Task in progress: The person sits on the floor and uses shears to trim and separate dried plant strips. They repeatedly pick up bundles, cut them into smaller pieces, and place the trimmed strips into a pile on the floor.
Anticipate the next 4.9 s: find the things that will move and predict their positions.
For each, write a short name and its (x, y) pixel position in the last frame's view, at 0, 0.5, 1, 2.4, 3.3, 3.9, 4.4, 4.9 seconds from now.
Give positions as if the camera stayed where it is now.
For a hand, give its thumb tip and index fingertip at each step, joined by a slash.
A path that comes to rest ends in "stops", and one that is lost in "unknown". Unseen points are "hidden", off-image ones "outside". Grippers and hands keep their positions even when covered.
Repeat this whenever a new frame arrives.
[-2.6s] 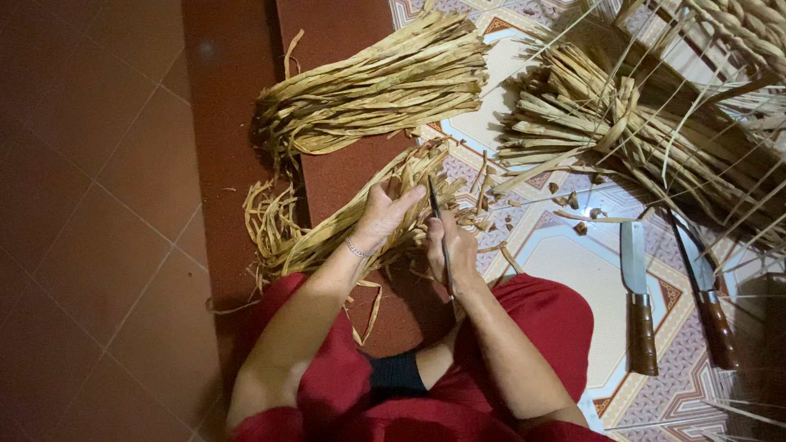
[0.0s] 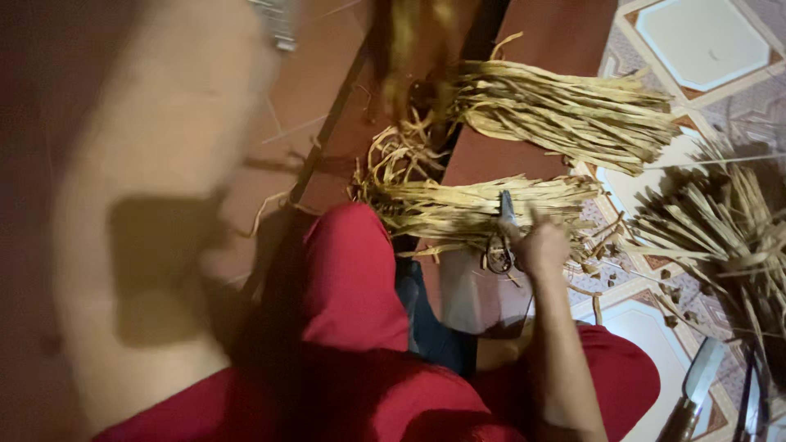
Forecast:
handful of dried plant strips: hidden (517, 87) (370, 140) (456, 90) (496, 98) (584, 92) outside outside
thin stray plant strip: hidden hidden hidden (300, 194) (331, 215) (345, 183) hidden hidden
right hand: (493, 224)/(524, 203) (493, 168)/(495, 156) (474, 188)/(494, 193) (511, 143)/(524, 157) (544, 197)/(549, 209) (674, 186)/(655, 193) outside outside

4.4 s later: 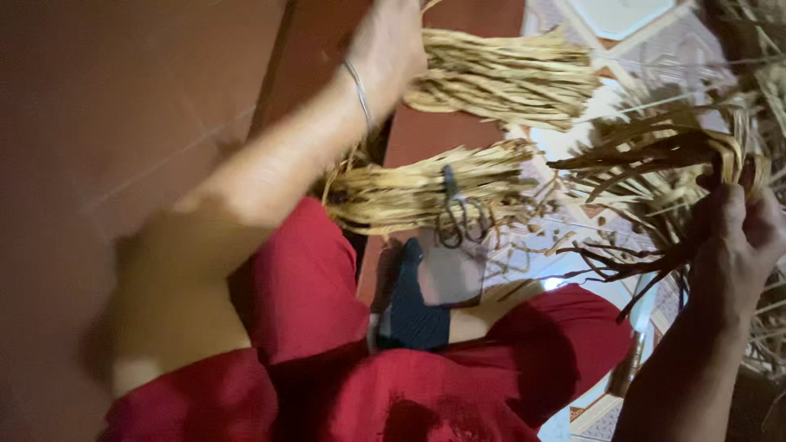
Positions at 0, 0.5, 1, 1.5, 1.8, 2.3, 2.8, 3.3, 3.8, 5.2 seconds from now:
black metal shears: (457, 211) (457, 211) (457, 211) (457, 211) (457, 211) (457, 211) (454, 207) (450, 213) (453, 216) (499, 206)
handful of dried plant strips: (694, 147) (702, 185) (517, 163) (407, 130) (436, 148) (487, 167) (463, 130) (457, 113) (433, 91) (467, 138)
left hand: (374, 55)/(390, 31) (496, 210)/(500, 195) (529, 123)/(544, 124) (328, 67)/(345, 69) (351, 122)/(368, 159) (487, 175)/(491, 164) (477, 138)/(475, 141) (472, 118)/(464, 123) (451, 96)/(450, 97) (482, 145)/(474, 148)
right hand: (735, 187)/(712, 191) (703, 221)/(715, 199) (511, 230)/(522, 207) (531, 176)/(534, 171) (545, 177)/(539, 169) (523, 172)/(519, 154) (441, 231)/(452, 212) (443, 237)/(442, 222) (441, 241)/(443, 235) (513, 208)/(480, 201)

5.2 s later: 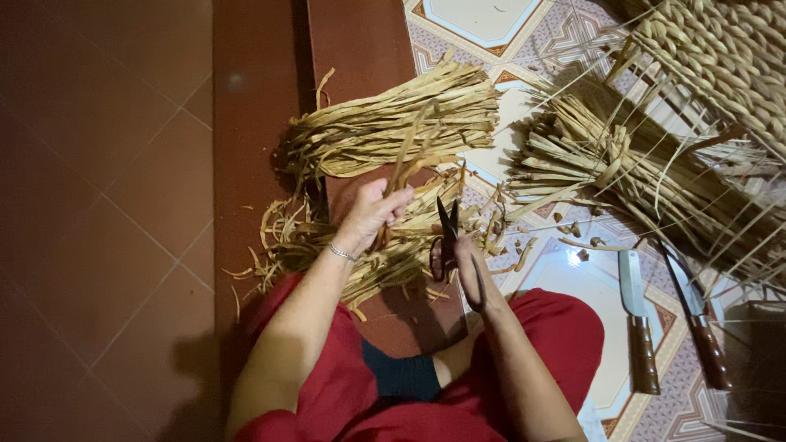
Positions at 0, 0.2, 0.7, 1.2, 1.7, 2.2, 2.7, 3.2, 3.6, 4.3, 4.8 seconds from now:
black metal shears: (450, 243) (456, 242) (460, 244) (461, 243) (465, 240) (458, 249) (453, 246) (452, 246) (459, 243) (483, 243) (483, 239)
handful of dried plant strips: (395, 190) (406, 198) (415, 201) (417, 202) (411, 196) (407, 196) (412, 198) (410, 198) (405, 191) (408, 201) (386, 200)
left hand: (411, 192)/(407, 196) (423, 207)/(420, 209) (429, 210)/(427, 214) (431, 215)/(429, 217) (420, 198)/(421, 202) (420, 204)/(412, 211) (426, 211)/(420, 215) (423, 212)/(420, 213) (416, 206)/(412, 208) (417, 214)/(415, 213) (406, 198)/(404, 201)
right hand: (464, 240)/(437, 238) (463, 239)/(440, 232) (460, 245)/(448, 248) (465, 246)/(448, 239) (463, 241)/(452, 232) (446, 242)/(455, 226) (448, 245)/(447, 236) (449, 246)/(444, 241) (463, 241)/(443, 246) (512, 231)/(468, 233) (506, 231)/(463, 222)

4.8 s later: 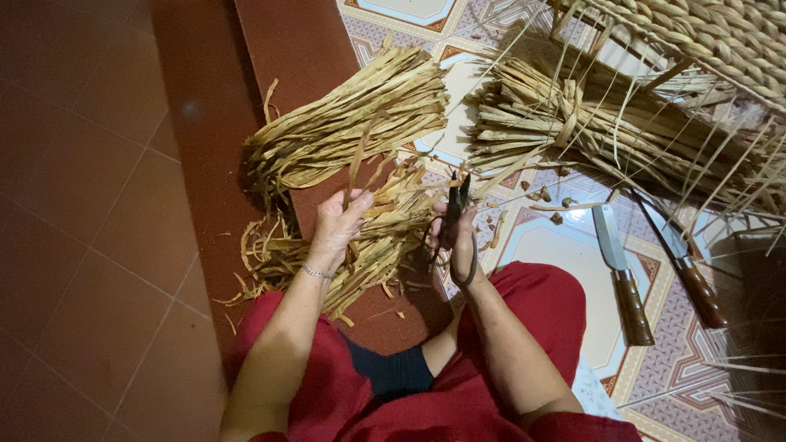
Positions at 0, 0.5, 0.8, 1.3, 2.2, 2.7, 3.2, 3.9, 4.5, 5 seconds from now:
black metal shears: (456, 221) (461, 223) (436, 228) (433, 226) (455, 220) (435, 225) (459, 220) (469, 214) (466, 222) (500, 213)
handful of dried plant strips: (350, 203) (347, 203) (357, 202) (368, 204) (376, 207) (376, 209) (378, 207) (320, 66) (292, 113) (335, 128)
left hand: (369, 196)/(369, 199) (368, 197)/(368, 198) (375, 200)/(374, 199) (386, 207)/(386, 204) (391, 216)/(391, 214) (387, 215)/(389, 215) (384, 226)/(378, 201) outside (192, 107)/(213, 114) (263, 170)/(260, 173)
right hand: (475, 209)/(435, 208) (475, 212)/(446, 217) (427, 232)/(432, 211) (430, 225)/(428, 222) (463, 207)/(440, 217) (434, 222)/(428, 221) (471, 205)/(443, 216) (492, 193)/(455, 205) (485, 200)/(451, 212) (489, 193)/(488, 207)

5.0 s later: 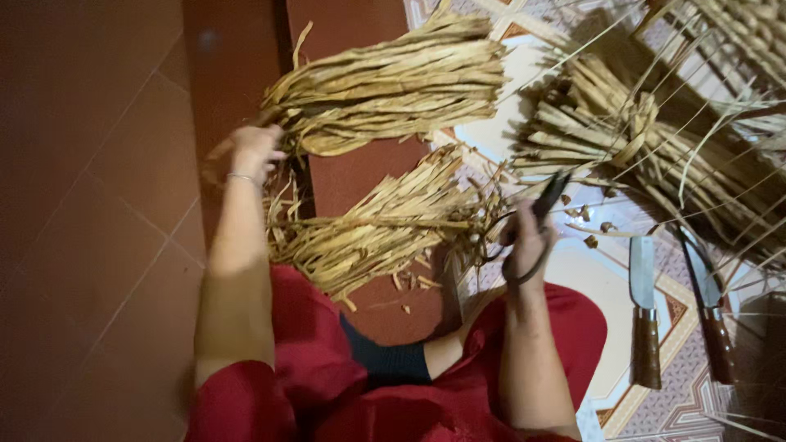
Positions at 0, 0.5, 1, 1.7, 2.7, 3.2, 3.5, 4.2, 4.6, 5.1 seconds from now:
black metal shears: (531, 223) (585, 234) (572, 222) (548, 216) (526, 224) (448, 252) (446, 252) (441, 250) (488, 235) (484, 237)
long yellowish plant strip: hidden (403, 201) (312, 126) (227, 190) (374, 250) (382, 224) (387, 222) (387, 217) (365, 207) hidden
left hand: (282, 126)/(279, 128) (406, 225)/(412, 206) (332, 147)/(344, 147) (69, 192)/(94, 191) (433, 253)/(433, 252) (418, 214)/(419, 216) (424, 219)/(424, 218) (419, 221)/(422, 220) (358, 184)/(353, 177) (349, 182)/(338, 175)
right hand: (525, 200)/(519, 214) (591, 204)/(581, 208) (574, 197)/(563, 197) (538, 192)/(535, 196) (536, 211)/(510, 210) (443, 245)/(436, 244) (442, 246)/(440, 248) (439, 247)/(438, 249) (504, 218)/(467, 231) (500, 221)/(465, 232)

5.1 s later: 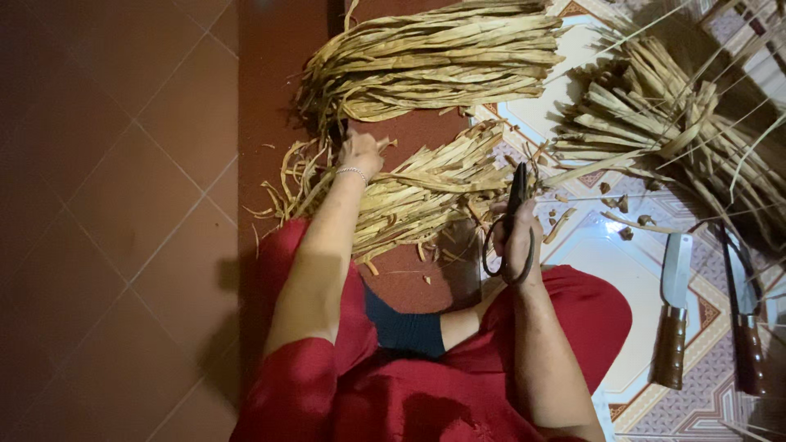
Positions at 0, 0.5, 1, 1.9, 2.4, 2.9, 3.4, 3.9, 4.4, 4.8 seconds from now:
black metal shears: (513, 219) (476, 221) (500, 215) (591, 215) (543, 207) (474, 219) (437, 243) (467, 224) (466, 220) (462, 219)
long brownish plant strip: hidden hidden hidden (479, 223) (438, 262) (437, 293) (418, 320) (385, 329) stops
left hand: (383, 153)/(373, 145) (455, 185)/(453, 179) (471, 190)/(466, 186) (431, 230)/(414, 252) (388, 201)/(382, 213) (422, 253)/(424, 258) (434, 181)/(438, 184) (440, 189)/(438, 193) (451, 194)/(443, 198) (445, 188)/(438, 192)
right hand: (533, 203)/(494, 213) (473, 215)/(466, 208) (498, 205)/(479, 208) (589, 194)/(594, 180) (527, 199)/(528, 195) (447, 225)/(454, 214) (424, 259)/(427, 247) (465, 217)/(457, 205) (462, 222)/(460, 216) (462, 220)/(452, 205)

